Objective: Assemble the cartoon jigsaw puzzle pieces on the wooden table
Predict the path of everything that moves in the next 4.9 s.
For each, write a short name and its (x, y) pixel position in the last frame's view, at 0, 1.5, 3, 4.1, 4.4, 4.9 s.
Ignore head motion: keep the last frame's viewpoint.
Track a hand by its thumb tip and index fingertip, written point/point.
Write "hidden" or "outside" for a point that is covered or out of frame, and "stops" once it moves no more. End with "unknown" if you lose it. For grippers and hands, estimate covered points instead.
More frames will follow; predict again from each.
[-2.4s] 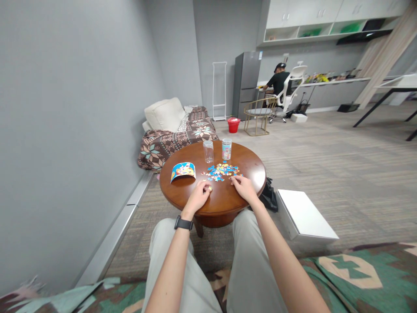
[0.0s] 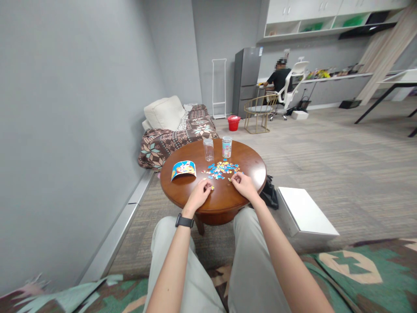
left hand: (210, 188)/(212, 189) (211, 189)/(212, 186) (211, 189)/(214, 187) (214, 191)/(213, 189) (214, 190)/(213, 190) (214, 181)/(218, 182)
right hand: (233, 181)/(232, 182) (233, 183)/(227, 180) (230, 186)/(227, 183) stops

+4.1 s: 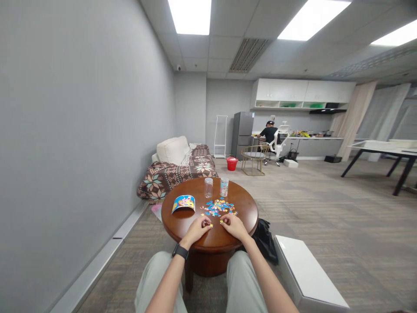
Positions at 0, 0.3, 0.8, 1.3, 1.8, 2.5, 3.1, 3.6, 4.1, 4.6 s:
left hand: (211, 227)/(210, 225) (211, 227)/(210, 226) (212, 218)/(215, 219) (212, 206)/(213, 206) (210, 209)/(210, 205) (203, 211)/(211, 205) (205, 211)/(211, 207) stops
right hand: (223, 223)/(220, 221) (222, 223)/(220, 222) (223, 223)/(220, 222) (226, 222)/(222, 222) (226, 219)/(228, 211) (223, 207)/(220, 204) (225, 210)/(220, 208) (226, 211)/(221, 211) stops

